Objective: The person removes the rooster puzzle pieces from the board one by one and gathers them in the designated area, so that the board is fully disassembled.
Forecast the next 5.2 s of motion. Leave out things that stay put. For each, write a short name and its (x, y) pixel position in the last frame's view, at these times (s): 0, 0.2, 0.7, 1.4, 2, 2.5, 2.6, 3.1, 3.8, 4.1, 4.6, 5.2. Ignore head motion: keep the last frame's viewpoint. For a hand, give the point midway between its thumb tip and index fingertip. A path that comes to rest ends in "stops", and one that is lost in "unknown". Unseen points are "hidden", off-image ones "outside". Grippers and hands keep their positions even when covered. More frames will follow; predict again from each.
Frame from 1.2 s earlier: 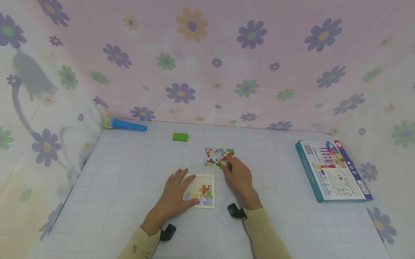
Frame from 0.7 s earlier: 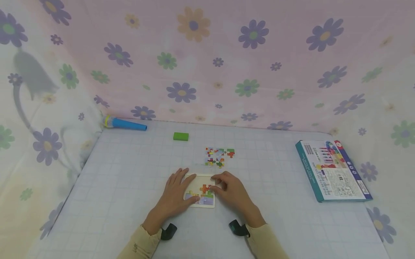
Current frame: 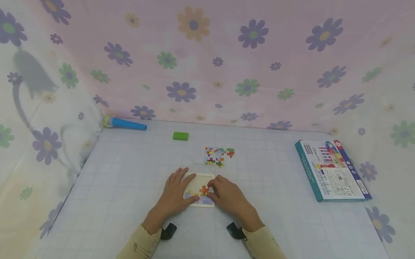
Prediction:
orange puzzle piece: (205, 190) (205, 190) (204, 190) (219, 174) (230, 161) stops
right hand: (212, 193) (212, 193) (212, 191) (226, 177) (236, 163) (236, 164) (236, 163) (237, 163) (237, 163) (232, 168) (197, 193) (196, 200)

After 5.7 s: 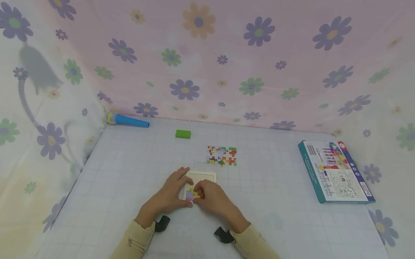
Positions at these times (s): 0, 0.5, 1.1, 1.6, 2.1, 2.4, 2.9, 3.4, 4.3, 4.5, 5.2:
square wooden puzzle board: (200, 188) (200, 188) (200, 188) (200, 188) (199, 189) (196, 192) (193, 191) stops
purple and yellow corner puzzle piece: (191, 195) (190, 196) (190, 195) (190, 193) (205, 175) (210, 172) stops
yellow and purple edge puzzle piece: (198, 201) (198, 201) (198, 201) (198, 201) (198, 201) (198, 201) (198, 201) (198, 201) (198, 201) (198, 201) (189, 209)
right hand: (198, 198) (198, 195) (196, 193) (196, 190) (212, 173) (217, 170) (218, 169) (217, 171) (207, 181) (199, 199) (198, 204)

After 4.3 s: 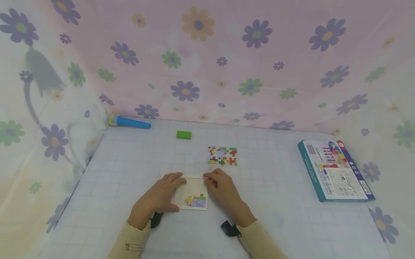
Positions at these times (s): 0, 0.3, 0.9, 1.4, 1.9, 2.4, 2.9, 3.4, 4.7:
yellow and purple edge puzzle piece: (191, 201) (191, 201) (191, 201) (192, 206) (191, 203) (190, 198) (190, 201) (190, 200) (223, 173)
right hand: (208, 181) (200, 199) (199, 204) (197, 208) (196, 204) (197, 200) (197, 201) (198, 197) (229, 175)

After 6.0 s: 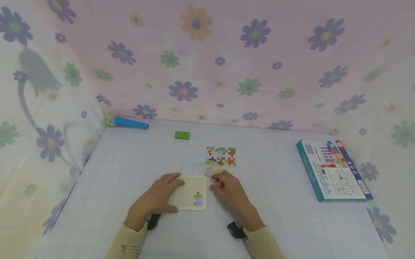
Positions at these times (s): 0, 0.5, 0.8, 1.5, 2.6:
right hand: (214, 184) (200, 201) (201, 203) (202, 203) (206, 194)

